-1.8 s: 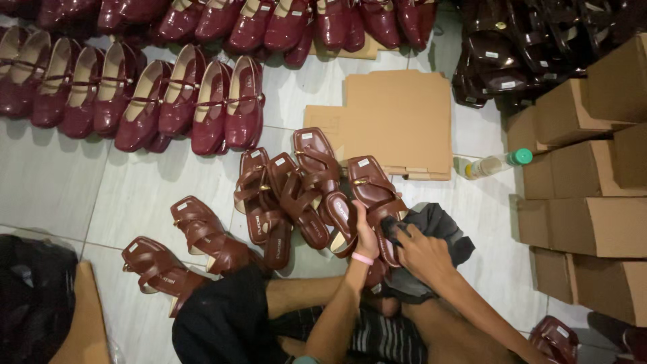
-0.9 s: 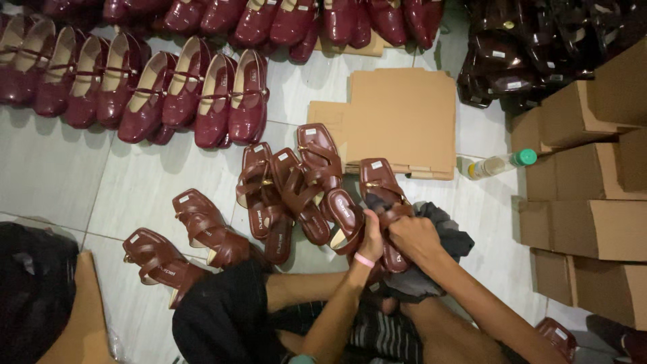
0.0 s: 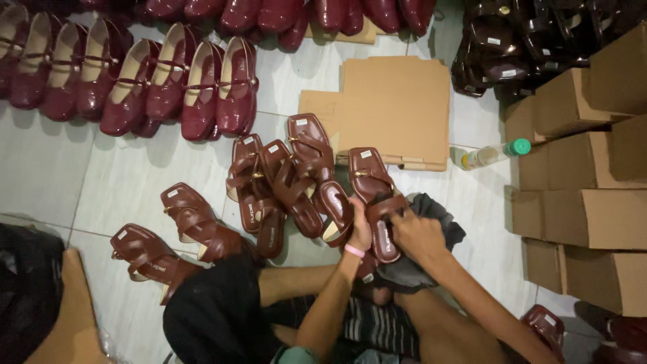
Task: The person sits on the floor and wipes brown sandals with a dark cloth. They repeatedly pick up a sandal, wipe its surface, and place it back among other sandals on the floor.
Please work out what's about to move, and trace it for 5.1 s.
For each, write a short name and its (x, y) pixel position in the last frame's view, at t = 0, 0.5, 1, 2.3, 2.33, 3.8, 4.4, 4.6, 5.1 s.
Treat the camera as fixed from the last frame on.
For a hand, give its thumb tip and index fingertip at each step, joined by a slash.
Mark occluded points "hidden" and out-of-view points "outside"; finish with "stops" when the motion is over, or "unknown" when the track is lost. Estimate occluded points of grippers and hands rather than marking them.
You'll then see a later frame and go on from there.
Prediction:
brown strappy sandal: (377, 203) (381, 208) (368, 217) (371, 220) (372, 220) (384, 217) (391, 218) (391, 223) (391, 226)
left hand: (349, 201)/(378, 192) (345, 200)/(377, 191) (359, 215)/(353, 196) (363, 219)/(368, 207) (363, 219)/(368, 206) (371, 219)/(374, 200) (369, 237)/(383, 213) (375, 244)/(381, 229) (382, 237)/(380, 229)
right hand: (398, 230)/(395, 220) (401, 246)/(391, 233) (414, 230)/(415, 222) (406, 254)/(402, 244) (405, 257)/(401, 247) (412, 266)/(414, 257) (409, 250)/(412, 245) (418, 273)/(424, 262) (408, 261)/(426, 251)

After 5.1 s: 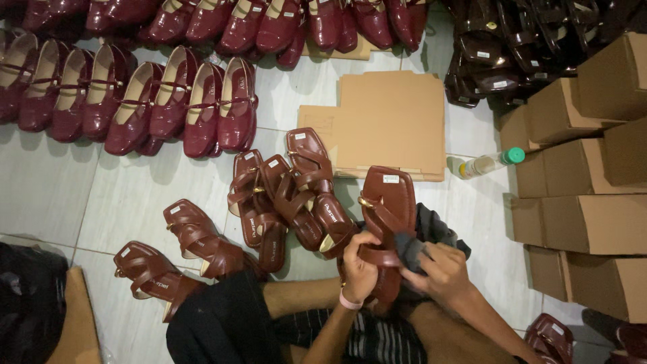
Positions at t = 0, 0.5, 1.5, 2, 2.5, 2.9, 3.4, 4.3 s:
brown strappy sandal: (386, 235) (390, 230) (384, 226) (386, 227) (380, 230) (351, 227) (255, 234) (256, 229)
brown strappy sandal: (341, 233) (341, 233) (341, 233) (341, 233) (341, 233) (341, 233) (341, 233) (337, 194)
dark gray cloth: (429, 246) (430, 243) (424, 251) (432, 246) (428, 249) (436, 241) (426, 240) (424, 231)
small clear bottle with green cap: (490, 163) (490, 163) (490, 163) (490, 163) (490, 163) (490, 163) (482, 171) (556, 181)
left hand: (378, 246)/(376, 238) (405, 256)/(394, 218) (396, 255)/(374, 209) (397, 262)/(390, 222) (371, 242)/(384, 227) (349, 236)/(356, 224) (283, 237)/(233, 225) (333, 226)/(323, 202)
right hand: (405, 269)/(422, 258) (420, 240)/(419, 239) (417, 252)/(432, 249) (435, 247)/(447, 249) (447, 243)/(466, 234) (514, 174)/(536, 169) (484, 171)/(498, 168) (557, 174)/(538, 166)

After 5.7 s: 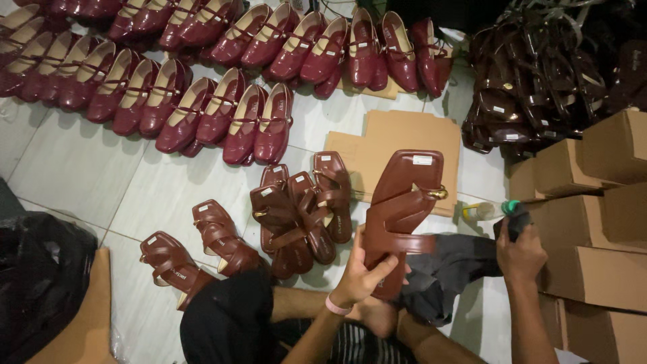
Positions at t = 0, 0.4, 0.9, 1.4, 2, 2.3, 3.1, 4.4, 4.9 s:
brown strappy sandal: (400, 220) (399, 225) (381, 237) (382, 235) (385, 237) (384, 239) (391, 237) (396, 239) (389, 240)
dark gray cloth: (450, 268) (450, 272) (428, 276) (431, 275) (433, 278) (431, 278) (423, 282) (424, 281) (436, 278)
left hand: (394, 259)/(383, 227) (386, 242)/(385, 226) (368, 242)/(364, 235) (367, 241)/(363, 236) (379, 245)/(374, 238) (370, 244)/(367, 241) (396, 258)/(381, 234) (394, 263)/(389, 243) (393, 258)/(392, 243)
right hand: (505, 222)/(518, 233) (495, 253)/(502, 254) (414, 280)/(399, 258) (396, 266)/(386, 249) (396, 263)/(399, 257) (394, 280)/(388, 256) (425, 275)/(415, 255) (422, 275)/(415, 259) (413, 275)/(420, 267)

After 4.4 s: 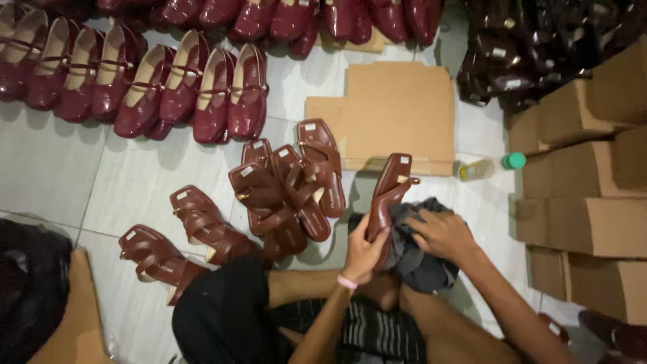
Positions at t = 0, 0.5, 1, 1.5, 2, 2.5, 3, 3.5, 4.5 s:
brown strappy sandal: (388, 207) (380, 210) (384, 213) (400, 224) (391, 230) (379, 229) (384, 209) (392, 207) (396, 218)
left hand: (387, 232)/(381, 211) (386, 226)/(384, 211) (388, 232)/(388, 214) (402, 242)/(404, 227) (397, 234)/(394, 210) (390, 237)/(401, 232) (390, 228)/(358, 188) (395, 237)/(375, 198) (394, 240)/(377, 208)
right hand: (417, 240)/(409, 225) (407, 242)/(414, 233) (399, 275)/(413, 260) (398, 265)/(409, 256) (405, 280)/(418, 271) (403, 283)/(419, 267) (427, 249)/(443, 230) (397, 243)/(413, 226) (417, 223)/(438, 215)

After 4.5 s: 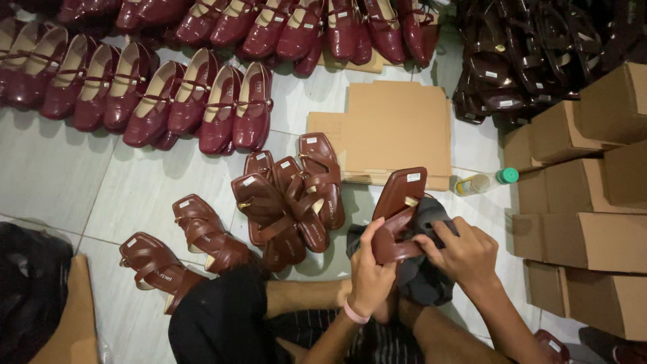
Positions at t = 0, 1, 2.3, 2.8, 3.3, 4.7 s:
brown strappy sandal: (397, 227) (361, 212) (310, 205) stops
brown strappy sandal: (212, 238) (212, 238) (212, 238) (206, 225) (141, 225) (374, 221)
dark gray cloth: (425, 253) (433, 250) (418, 247) (417, 239) (424, 254) (485, 249)
small clear bottle with green cap: (486, 182) (486, 182) (471, 191) hidden hidden (518, 177)
left hand: (395, 251)/(379, 218) (366, 234)/(336, 207) (254, 223)/(249, 218) (217, 215)/(170, 243) (158, 226)/(116, 240) (338, 202)/(392, 200)
right hand: (417, 234)/(438, 226) (505, 211)/(516, 216) (485, 191)/(502, 189) (468, 182)/(488, 182) (457, 208)/(485, 200) (532, 190)/(554, 192)

